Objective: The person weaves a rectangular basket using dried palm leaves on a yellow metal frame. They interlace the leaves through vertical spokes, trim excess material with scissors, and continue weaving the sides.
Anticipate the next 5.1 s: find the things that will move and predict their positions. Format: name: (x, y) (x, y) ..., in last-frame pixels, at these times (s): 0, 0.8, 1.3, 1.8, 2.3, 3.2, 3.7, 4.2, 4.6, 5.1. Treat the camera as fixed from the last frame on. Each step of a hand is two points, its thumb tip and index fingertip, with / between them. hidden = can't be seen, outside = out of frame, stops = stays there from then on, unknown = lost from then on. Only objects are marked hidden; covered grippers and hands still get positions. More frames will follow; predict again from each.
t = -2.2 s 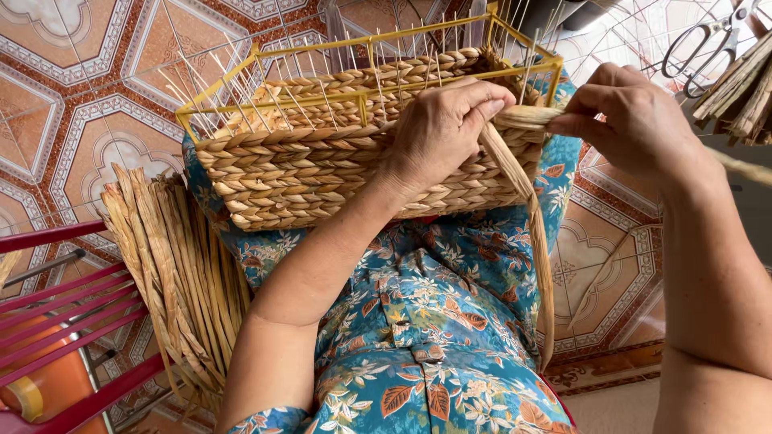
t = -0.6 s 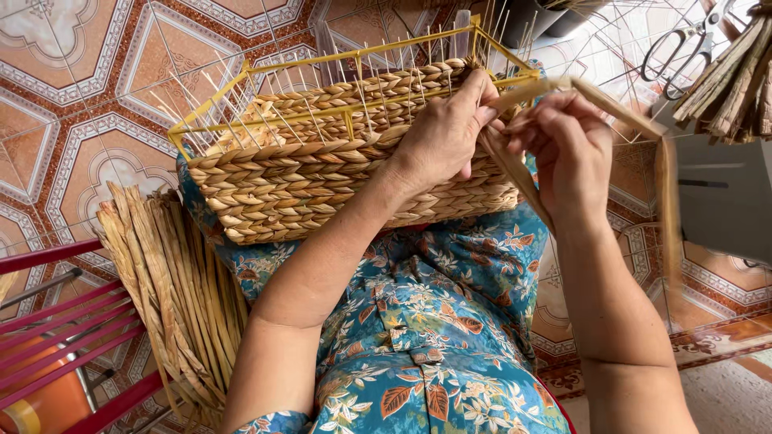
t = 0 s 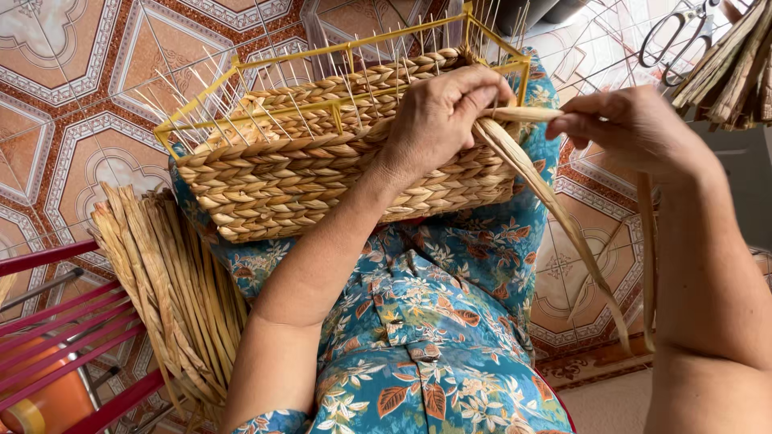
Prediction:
woven basket on yellow metal frame: (347, 142) (350, 138) (346, 141) (356, 139) (353, 140) (352, 137) (351, 136) (377, 171) (401, 221) (363, 244)
dried palm leaf strand: (537, 115) (562, 134) (575, 142) (532, 76) (519, 67) (631, 121) (635, 144) (644, 193) (445, 280) (452, 302)
dried palm leaf strand: (573, 229) (556, 93) (547, 97) (545, 158) (576, 188) (570, 193) (612, 125) (553, 94) (391, 394) (374, 389)
left hand: (495, 97)/(502, 97) (520, 120)/(512, 113) (516, 138)/(501, 126) (520, 110)/(508, 106) (494, 90)/(506, 74) (519, 101)/(517, 90) (525, 67)/(529, 52) (473, 115)/(464, 125) (275, 264)/(271, 244) (260, 279)/(244, 262)
right hand: (554, 129)/(546, 129) (569, 85)/(581, 91) (562, 71)/(580, 67) (541, 86)/(542, 74) (572, 67)/(587, 66) (591, 160)/(564, 159) (517, 60)/(516, 70) (610, 132)/(586, 101) (490, 255)/(509, 197) (473, 271)/(503, 237)

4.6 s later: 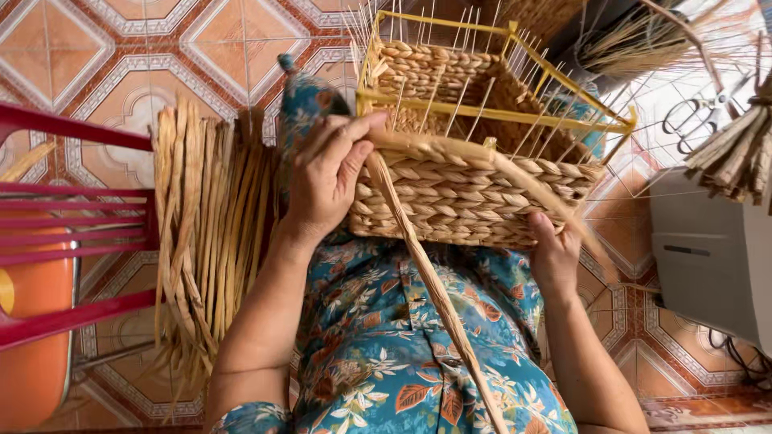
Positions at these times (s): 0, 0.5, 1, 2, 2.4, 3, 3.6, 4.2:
woven basket on yellow metal frame: (476, 142) (454, 135) (452, 121) (456, 119) (455, 120) (458, 120) (444, 119) (438, 113)
dried palm leaf strand: (519, 178) (520, 198) (468, 228) (479, 249) (482, 246) (502, 229) (514, 204) (430, 151)
dried palm leaf strand: (434, 283) (417, 278) (422, 281) (432, 287) (443, 279) (441, 270) (406, 266) (398, 275)
left hand: (370, 135)/(379, 110) (341, 156)/(348, 120) (379, 156)/(377, 131) (388, 168)/(381, 150) (400, 173)/(382, 150) (366, 149)/(365, 128) (357, 132)/(351, 124) (370, 135)/(376, 127)
right hand: (535, 203)/(554, 170) (533, 191)/(570, 160) (448, 175)/(451, 150) (499, 161)/(506, 143) (483, 183)/(500, 159) (478, 197)/(465, 180) (418, 163)/(411, 131) (431, 169)/(448, 137)

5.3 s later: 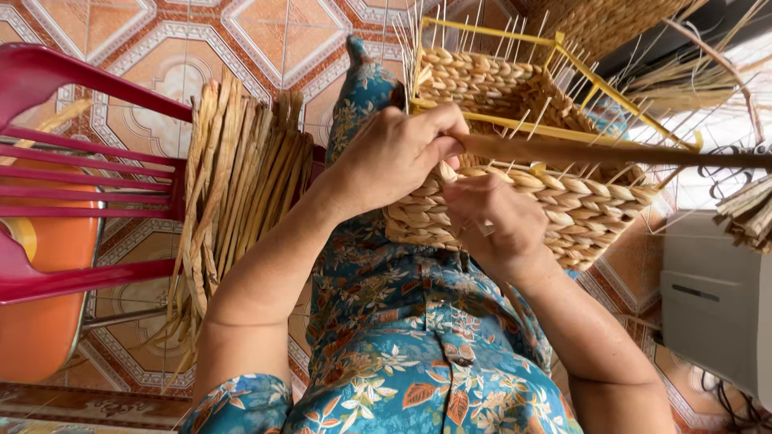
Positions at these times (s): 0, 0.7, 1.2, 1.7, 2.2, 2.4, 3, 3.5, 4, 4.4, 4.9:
dried palm leaf strand: (603, 153) (505, 253) (511, 271) (520, 273) (530, 184) (586, 142) (565, 252) (511, 251) (485, 224) (536, 186) (613, 189)
dried palm leaf strand: (449, 178) (555, 189) (538, 190) (538, 193) (602, 178) (634, 170) (489, 183) (552, 199) (589, 234) (639, 121) (528, 224)
left hand: (458, 139)/(451, 144) (428, 136)/(422, 125) (460, 163)/(478, 151) (466, 158)/(483, 146) (479, 168)/(477, 157) (479, 150)/(465, 147) (474, 163)/(469, 157) (495, 176)/(489, 166) (487, 175)/(483, 152) (496, 165)/(495, 157) (508, 168)/(520, 163)
right hand: (456, 181)/(456, 189) (515, 204)/(543, 177) (504, 163)/(509, 174) (532, 194)/(549, 194) (539, 195)/(538, 180) (537, 233)/(529, 206) (483, 193)/(477, 192) (555, 210)/(568, 201) (481, 243)/(505, 232) (539, 203)/(536, 190) (515, 209)/(522, 211)

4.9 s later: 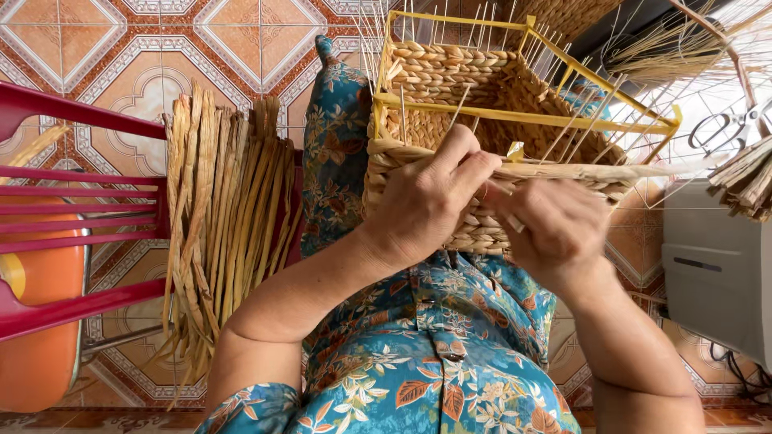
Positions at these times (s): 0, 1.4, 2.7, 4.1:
woven basket on yellow metal frame: (492, 139) (485, 134) (480, 121) (490, 115)
dried palm leaf strand: (591, 171) (602, 185) (511, 165) hidden
dried palm leaf strand: (509, 215) (595, 205) (528, 228) (549, 203)
left hand: (484, 158)/(495, 153) (485, 192)/(490, 171) (468, 210)/(476, 188) (469, 186)/(471, 162)
right hand: (494, 200)/(501, 202) (677, 201)/(673, 186) (488, 205)/(480, 178) unknown

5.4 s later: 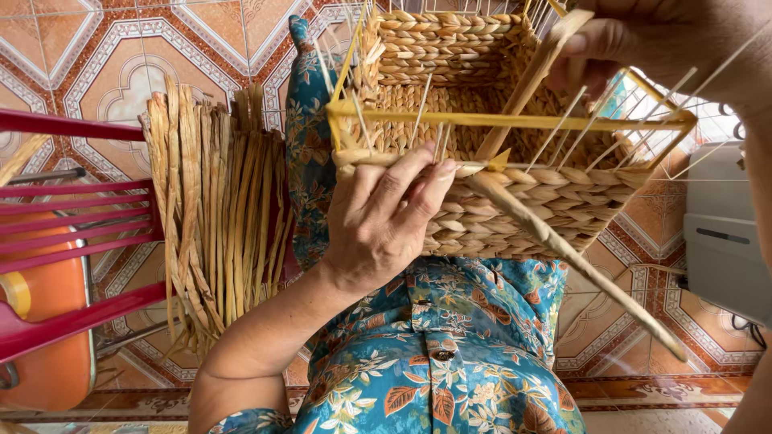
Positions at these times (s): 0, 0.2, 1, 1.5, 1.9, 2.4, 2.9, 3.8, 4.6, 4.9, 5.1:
woven basket on yellow metal frame: (476, 130) (474, 126) (473, 125) (476, 128) (463, 135) (471, 139) (452, 143) (451, 148) (453, 144) stops
dried palm leaf strand: (537, 72) (525, 62) (509, 49) (512, 132) (467, 276) (605, 227) (591, 260) (596, 251) (629, 219) (628, 159) (543, 181)
dried palm leaf strand: (573, 259) (576, 252) (567, 236) (548, 265) (548, 265) (548, 265) (548, 265) (548, 265) (504, 307) stops
left hand: (432, 185)/(445, 163) (426, 184)/(438, 163) (488, 196)/(507, 170) (500, 198)/(484, 203) (432, 359)/(427, 345) (440, 179)/(420, 144) (431, 171)/(425, 172) (413, 185)/(415, 139) (483, 188)/(502, 165) (483, 192)/(500, 172) (481, 181)/(499, 166)
right hand: (569, 45)/(558, 55) (551, 55)/(534, 46) (515, 123)/(510, 117) (535, 135)/(516, 109) (483, 251)/(480, 205) (610, 234)/(585, 239) (565, 265)/(532, 238) (600, 263)/(560, 251) (536, 232)/(535, 217) (538, 202)/(545, 171) (534, 190)/(533, 177)

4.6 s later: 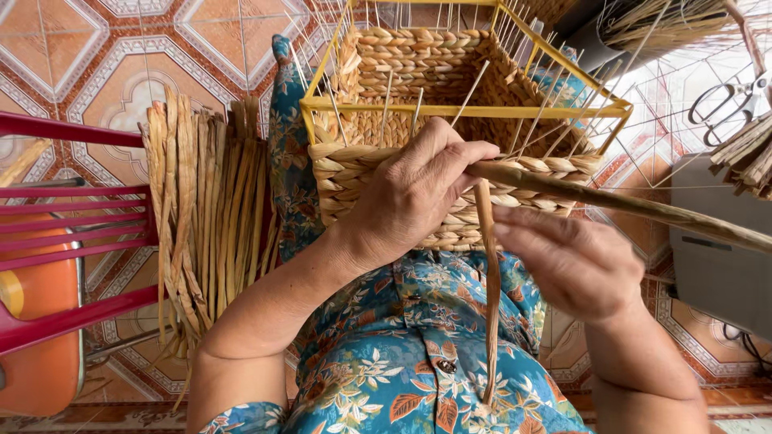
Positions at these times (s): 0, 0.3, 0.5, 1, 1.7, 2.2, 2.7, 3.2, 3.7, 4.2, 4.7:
dried palm leaf strand: (615, 203) (614, 145) (534, 171) (630, 171) (597, 89) (590, 178) (568, 191) (543, 205) (588, 159) (575, 167) (550, 164)
dried palm leaf strand: (492, 283) (493, 289) (496, 289) (496, 282) (517, 293) (551, 288) (630, 223) (661, 87) (565, 238) (571, 241) (573, 256)
left hand: (476, 176)/(492, 151) (476, 181)/(491, 159) (474, 171)/(491, 155) (480, 162)/(482, 148) (499, 159)/(499, 152) (493, 155)/(507, 144) (507, 178)/(507, 159) (505, 158)/(501, 151) (522, 162)/(533, 154) (502, 173)/(500, 120) (503, 164)/(525, 147)
right hand: (527, 219)/(524, 202) (529, 191)/(535, 159) (526, 181)/(525, 168) (525, 184)/(529, 155) (550, 190)/(566, 146) (584, 176)/(585, 180) (566, 199)/(564, 180) (516, 182)/(516, 179) (564, 176)/(589, 157) (566, 190)/(579, 169) (555, 164)/(557, 167)

